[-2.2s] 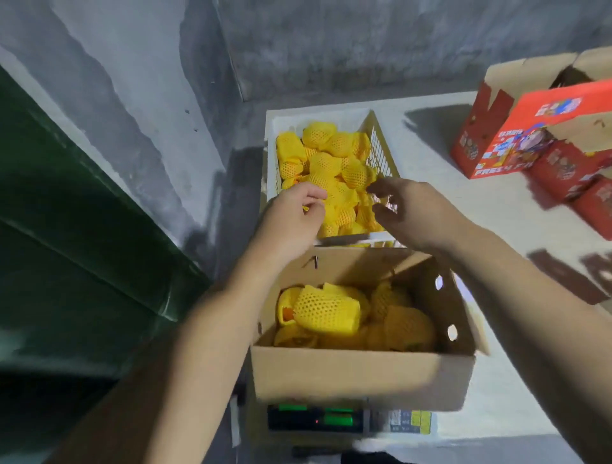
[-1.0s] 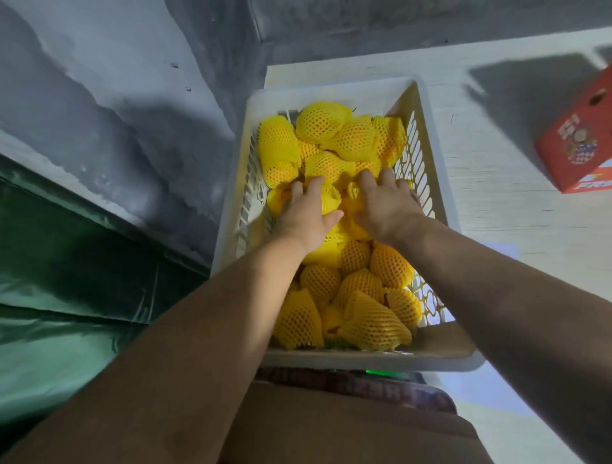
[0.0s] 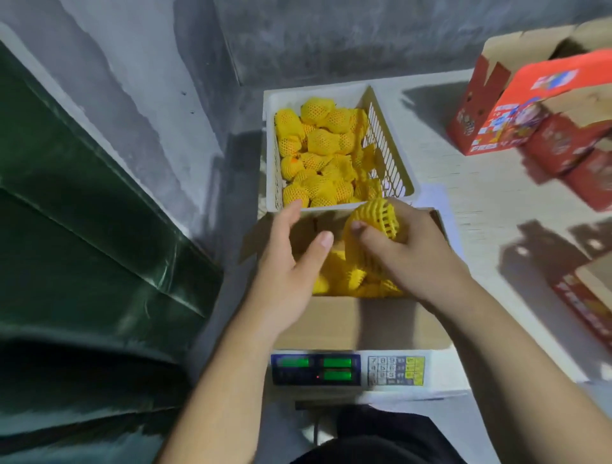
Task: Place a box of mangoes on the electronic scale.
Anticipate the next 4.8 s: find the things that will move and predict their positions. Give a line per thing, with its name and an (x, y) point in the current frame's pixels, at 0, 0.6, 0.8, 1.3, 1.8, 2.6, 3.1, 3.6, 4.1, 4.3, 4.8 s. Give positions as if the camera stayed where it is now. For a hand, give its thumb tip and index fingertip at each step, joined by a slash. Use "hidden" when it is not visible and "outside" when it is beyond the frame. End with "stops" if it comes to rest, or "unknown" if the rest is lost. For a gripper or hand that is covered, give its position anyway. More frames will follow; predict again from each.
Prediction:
mango in yellow foam net: (373, 239) (329, 249) (316, 247) (318, 257) (328, 254) (366, 251) stops
left hand: (327, 236)/(308, 200) (327, 303)/(303, 247) (311, 302)/(281, 250) (305, 319)/(295, 269) (288, 313)/(289, 284) (290, 300)/(296, 274) (279, 297)/(290, 275) (301, 173)/(313, 161) (323, 147)/(324, 140) (315, 143)/(314, 129) (313, 116)/(317, 101)
right hand: (356, 223)/(357, 227) (322, 283)/(353, 223) (305, 290)/(320, 256) (295, 293)/(299, 268) (288, 308)/(343, 242) (306, 308)/(300, 286) (315, 289)/(303, 279) (374, 170)/(366, 166) (346, 152)/(342, 132) (341, 140)/(339, 104) (341, 140)/(339, 112)

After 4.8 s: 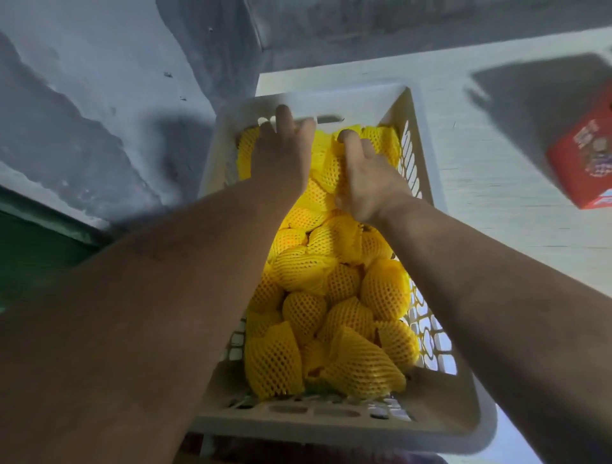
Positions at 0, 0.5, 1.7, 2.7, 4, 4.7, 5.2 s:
mango in yellow foam net: (311, 148) (255, 174) hidden hidden outside stops
mango in yellow foam net: (339, 167) (300, 222) hidden outside outside stops
mango in yellow foam net: (274, 361) (274, 361) hidden hidden hidden (271, 350) (272, 342)
mango in yellow foam net: (361, 365) (361, 365) hidden hidden hidden (350, 360) (352, 367)
left hand: (293, 150)/(304, 121) (252, 227)/(225, 124) unknown
right hand: (343, 194)/(344, 142) (270, 276)/(285, 195) unknown

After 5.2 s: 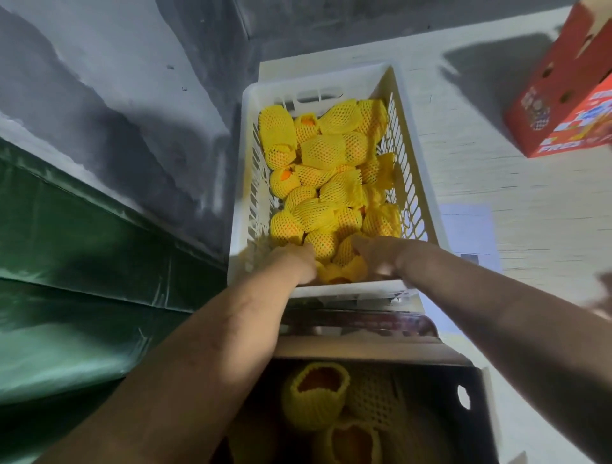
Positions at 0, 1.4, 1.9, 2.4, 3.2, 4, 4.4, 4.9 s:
mango in yellow foam net: (298, 268) (239, 391) stops
mango in yellow foam net: (361, 268) outside outside (405, 394) (431, 403) stops
mango in yellow foam net: (350, 249) (350, 249) (350, 249) (350, 249) (350, 249) (350, 249) (350, 249) (353, 262)
left hand: (304, 264)/(305, 245) outside outside outside outside (297, 266)/(301, 262) (322, 262)/(317, 241) (302, 264)/(281, 243)
right hand: (359, 273)/(350, 254) outside outside outside/(381, 431) outside (370, 256)/(359, 220) (366, 277)/(335, 234) (374, 278)/(336, 234)

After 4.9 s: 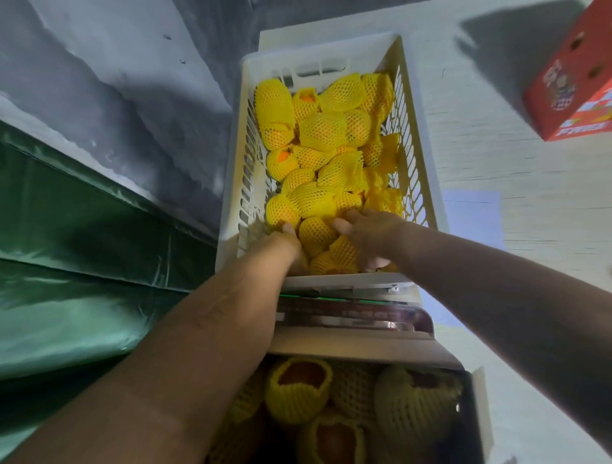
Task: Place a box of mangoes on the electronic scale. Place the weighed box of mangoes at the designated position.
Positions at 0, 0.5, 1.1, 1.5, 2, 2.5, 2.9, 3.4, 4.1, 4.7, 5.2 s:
open cardboard fruit box: (349, 402) (349, 402) (349, 402) (349, 402) (349, 402) (349, 402) (349, 402) (349, 402) (320, 417) (320, 415) outside
mango in yellow foam net: (285, 256) (298, 214) (214, 456) outside stops
mango in yellow foam net: (348, 251) (338, 207) outside outside outside outside outside stops
left hand: (297, 250)/(276, 228) (321, 216)/(287, 201) outside/(185, 448) outside outside outside outside outside outside (167, 462)/outside outside
right hand: (371, 267)/(333, 220) (332, 235)/(334, 193) outside outside outside outside/(357, 448) outside outside outside/(435, 450) outside outside

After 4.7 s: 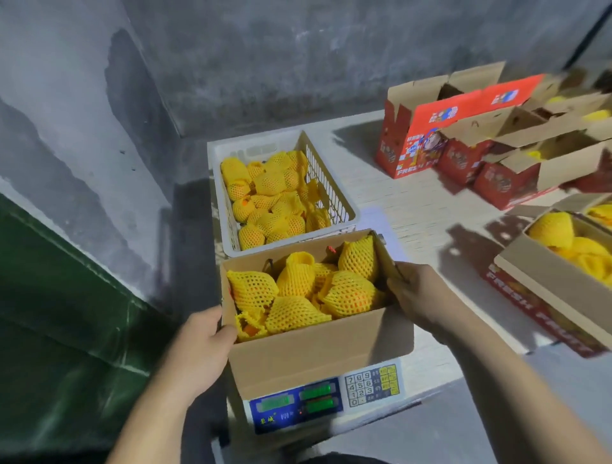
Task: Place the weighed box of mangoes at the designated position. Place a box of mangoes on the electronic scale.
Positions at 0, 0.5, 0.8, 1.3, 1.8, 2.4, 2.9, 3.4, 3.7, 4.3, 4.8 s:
open cardboard fruit box: (316, 314) (457, 309) (537, 318) (524, 303) (530, 295) (496, 306) stops
open cardboard fruit box: (531, 172) (531, 172) (531, 172) (531, 172) (531, 172) (531, 172) (531, 167) (543, 176) (584, 140) outside (496, 351)
left hand: (232, 327)/(252, 328) (369, 262)/(375, 269) (462, 267)/(474, 270) (477, 243)/(468, 230) (491, 265)/(458, 237) (560, 198)/(569, 183) (522, 165)/(512, 174) (536, 175)/(523, 180) (570, 139)/(569, 139) outside outside
right hand: (395, 280)/(401, 293) (588, 319)/(562, 309) outside (577, 346)/(575, 324) (591, 280)/outside (609, 157)/(603, 147) (586, 153)/(581, 165) (609, 160)/(603, 141) outside outside (607, 283)/outside

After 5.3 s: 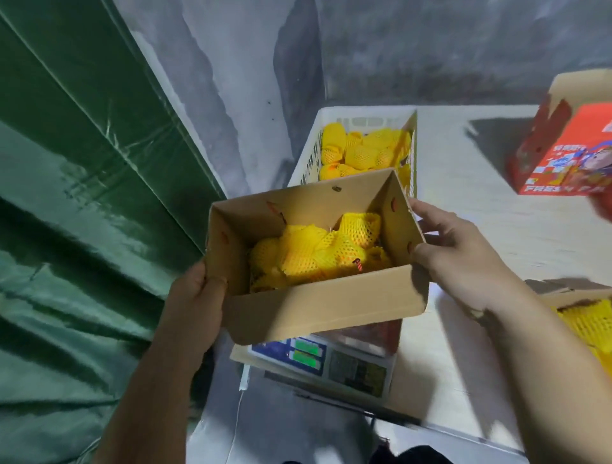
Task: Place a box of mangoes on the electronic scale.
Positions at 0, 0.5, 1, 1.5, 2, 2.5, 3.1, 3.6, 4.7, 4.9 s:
open cardboard fruit box: (316, 260) (330, 274) (342, 265) stops
left hand: (222, 277)/(234, 281) (242, 245)/(259, 242) (219, 272)/(224, 262) (201, 324)/(207, 326) (201, 312)/(208, 314) (233, 239)/(240, 239) (340, 177)/(346, 180) (352, 222)/(347, 203) (365, 220)/(347, 202) (353, 218)/(353, 192)
right hand: (411, 248)/(392, 199) (390, 287)/(395, 249) (296, 324)/(294, 301) (268, 348)/(257, 337) (245, 333)/(237, 321) (282, 263)/(272, 247) (365, 174)/(365, 167) (375, 221)/(381, 200) (368, 223)/(379, 215) (366, 214)/(373, 207)

